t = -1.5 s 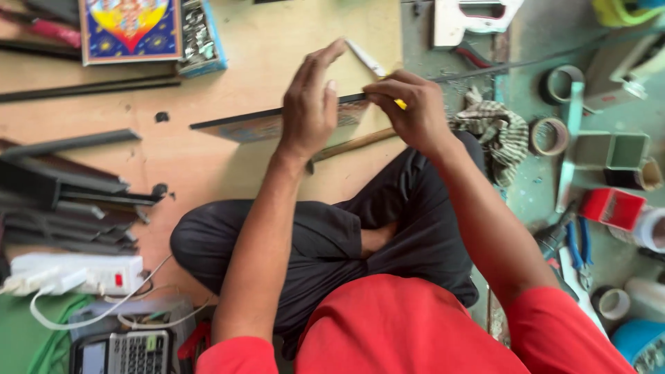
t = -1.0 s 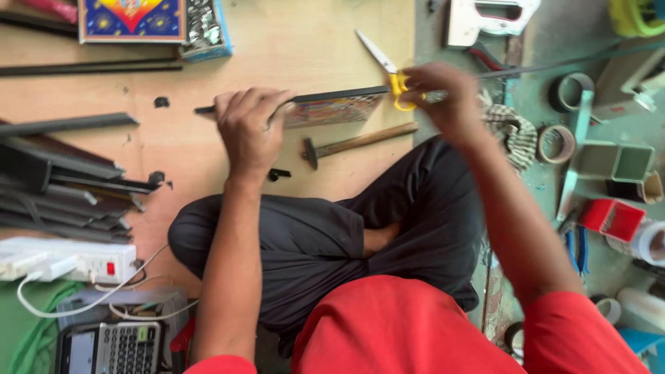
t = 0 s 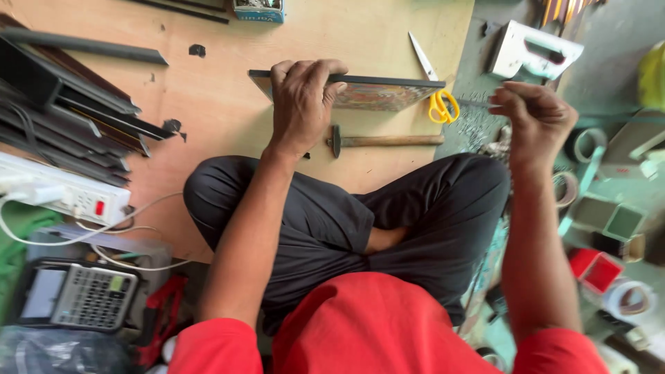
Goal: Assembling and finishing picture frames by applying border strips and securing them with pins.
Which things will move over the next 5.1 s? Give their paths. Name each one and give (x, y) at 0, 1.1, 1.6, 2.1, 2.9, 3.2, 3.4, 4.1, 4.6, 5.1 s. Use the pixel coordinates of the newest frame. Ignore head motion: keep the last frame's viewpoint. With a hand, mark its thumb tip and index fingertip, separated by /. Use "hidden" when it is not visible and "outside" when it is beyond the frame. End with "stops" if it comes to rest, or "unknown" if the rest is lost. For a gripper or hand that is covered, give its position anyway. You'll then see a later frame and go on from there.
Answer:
colourful picture board with black edging: (351, 91) (350, 92) (356, 94) (359, 95) (361, 92) (364, 84) (358, 93) (371, 87) (345, 78) (339, 86)
wooden-handled hammer: (384, 140) (384, 140) (384, 140) (403, 143) (434, 107) (456, 103) (414, 107) (408, 155) (390, 145) (390, 145)
yellow-handled scissors: (434, 81) (434, 81) (434, 81) (434, 81) (434, 81) (434, 81) (434, 81) (434, 81) (434, 81) (471, 44)
long black border strip: (582, 110) (582, 110) (582, 110) (582, 110) (582, 110) (582, 110) (582, 110) (582, 110) (557, 101) (613, 79)
left hand: (348, 84)/(343, 68) (351, 85)/(351, 75) (356, 86)/(352, 82) (360, 87)/(355, 86) (361, 86)/(357, 84) (355, 83)/(353, 66) (348, 81)/(356, 77) (377, 78)/(361, 67) (290, 63)/(280, 58) (273, 58)/(276, 65)
right hand: (502, 91)/(501, 87) (355, 81)/(354, 74) (376, 115)/(364, 99) (410, 151)/(403, 137) (444, 135)/(445, 103) (451, 136)/(454, 103) (433, 133)/(433, 99) (408, 160)/(401, 146) (435, 96)/(435, 89) (496, 42)/(501, 34)

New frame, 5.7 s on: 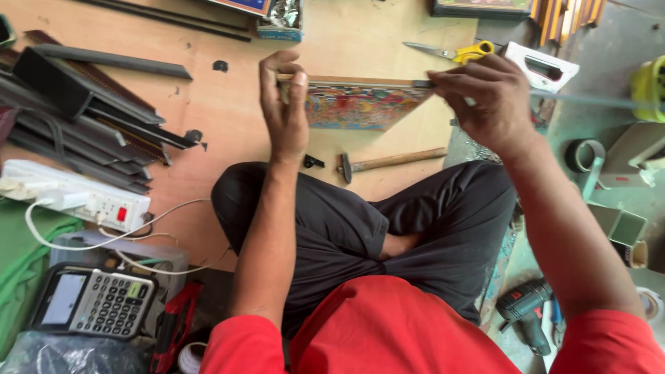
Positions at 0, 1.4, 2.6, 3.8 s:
yellow-handled scissors: (453, 53) (453, 53) (476, 190) (441, 168)
long black border strip: (551, 96) (561, 82) (517, 79) (526, 77)
left hand: (300, 75)/(298, 67) (437, 64)/(457, 49) (444, 83)/(439, 76) (442, 69)/(439, 74)
right hand: (432, 90)/(429, 79) (434, 108)/(435, 97) (494, 193)/(497, 183) (433, 216)/(421, 196)

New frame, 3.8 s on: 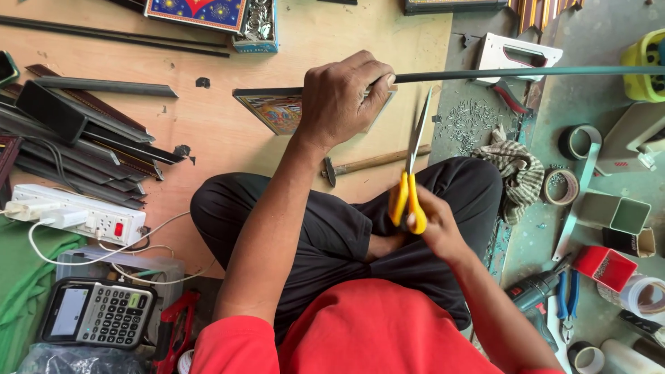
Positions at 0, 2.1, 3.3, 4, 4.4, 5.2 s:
colourful picture board with black edging: (306, 109) hidden (320, 115) (333, 113) (329, 113) (334, 111)
wooden-handled hammer: (376, 161) (376, 161) (376, 161) (378, 164) (404, 161) (418, 108)
yellow-handled scissors: (409, 168) hidden (396, 98) stops
long black border strip: (468, 74) (499, 75) stops
right hand: (402, 216)/(394, 196) (333, 74)/(331, 70) (327, 102)/(322, 94) (385, 165)/(377, 151) (415, 188)/(405, 163) (441, 136)/(430, 114)

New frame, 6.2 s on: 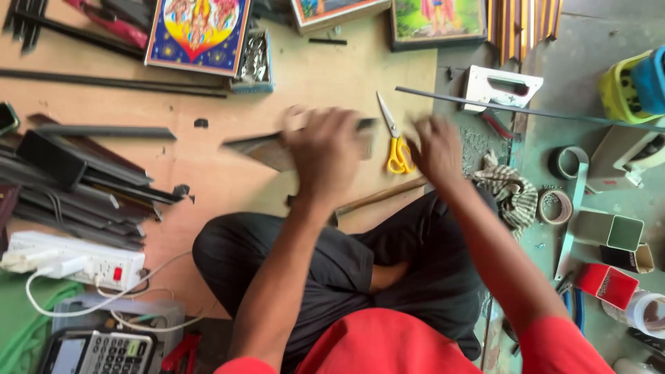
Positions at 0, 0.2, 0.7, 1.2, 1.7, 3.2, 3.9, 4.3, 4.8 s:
colourful picture board with black edging: (301, 145) (332, 137) (332, 144) (329, 147) (339, 145) (326, 150) (321, 146) stops
yellow-handled scissors: (395, 135) (395, 135) (395, 135) (395, 135) (395, 135) (395, 135) (423, 141) (421, 199) (422, 138)
long black border strip: (530, 111) (540, 112) (540, 118) (508, 118) (423, 125) (484, 119) (468, 112) (464, 116) (516, 126)
left hand: (359, 123)/(354, 115) (269, 121)/(266, 127) (257, 127)/(260, 135) (256, 131)/(260, 133) (253, 129)/(265, 116) (401, 132)/(407, 121) (403, 125)/(400, 121) (404, 121)/(401, 120) (394, 117)/(401, 108)
right hand: (407, 144)/(410, 125) (428, 109)/(423, 90) (428, 125)/(423, 112) (399, 132)/(394, 119) (271, 145)/(262, 133) (411, 161)/(418, 153) (421, 157)/(413, 158) (418, 233)/(407, 218) (424, 177)/(420, 167)

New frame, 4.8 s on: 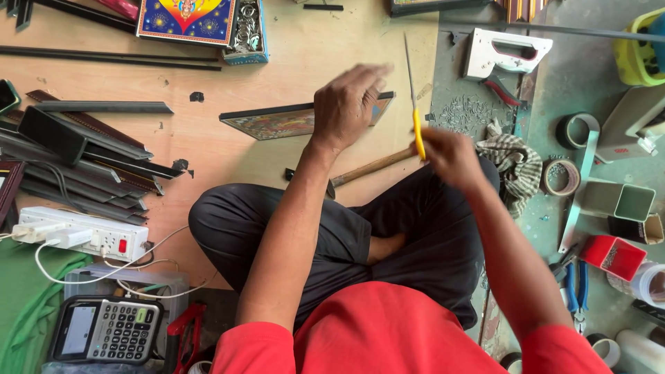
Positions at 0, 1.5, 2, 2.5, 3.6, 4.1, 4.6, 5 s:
colourful picture board with black edging: (304, 118) (316, 116) (327, 119) stops
wooden-handled hammer: (372, 167) (372, 167) (372, 167) (372, 167) (372, 167) (372, 170) (411, 125) (387, 117)
yellow-handled scissors: (415, 106) (391, 95) stops
left hand: (382, 81)/(389, 71) (307, 112)/(303, 105) (322, 110)/(318, 98) (319, 107)/(319, 103) (327, 110)/(324, 107) stops
right hand: (416, 148)/(413, 137) (471, 122)/(472, 118) (487, 100)/(486, 103) (331, 100)/(329, 97) (342, 115)/(324, 102) (383, 168)/(373, 158) (423, 164)/(416, 131) (418, 150)/(408, 120)

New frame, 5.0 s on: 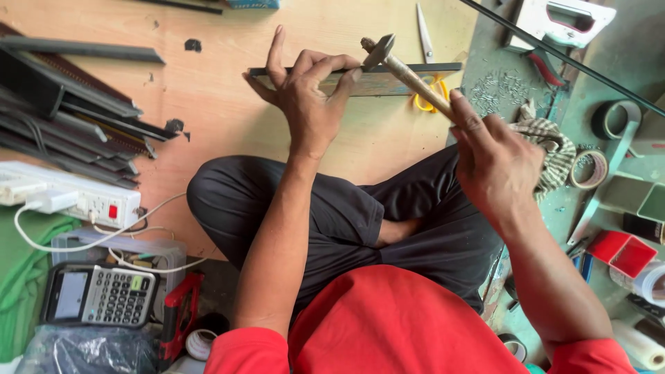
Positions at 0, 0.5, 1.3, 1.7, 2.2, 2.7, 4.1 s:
colourful picture board with black edging: (359, 81) (359, 82) (373, 94) (344, 68) (345, 75) (338, 82) (345, 78)
wooden-handled hammer: (424, 91) (413, 95) (418, 150) stops
long black border strip: (566, 59) (566, 59) (566, 59) outside outside (512, 127) outside
left hand: (361, 72)/(357, 72) (350, 73)/(357, 67) (440, 87)/(442, 65) (270, 46)/(268, 45) (260, 39)/(270, 44) (298, 60)/(266, 13) (429, 56)/(435, 44)
right hand: (459, 136)/(457, 100) (463, 133)/(457, 99) (480, 80)/(487, 78) (485, 21)/(490, 13) (480, 55)/(482, 38) (373, 64)/(368, 44) (448, 97)/(457, 84)

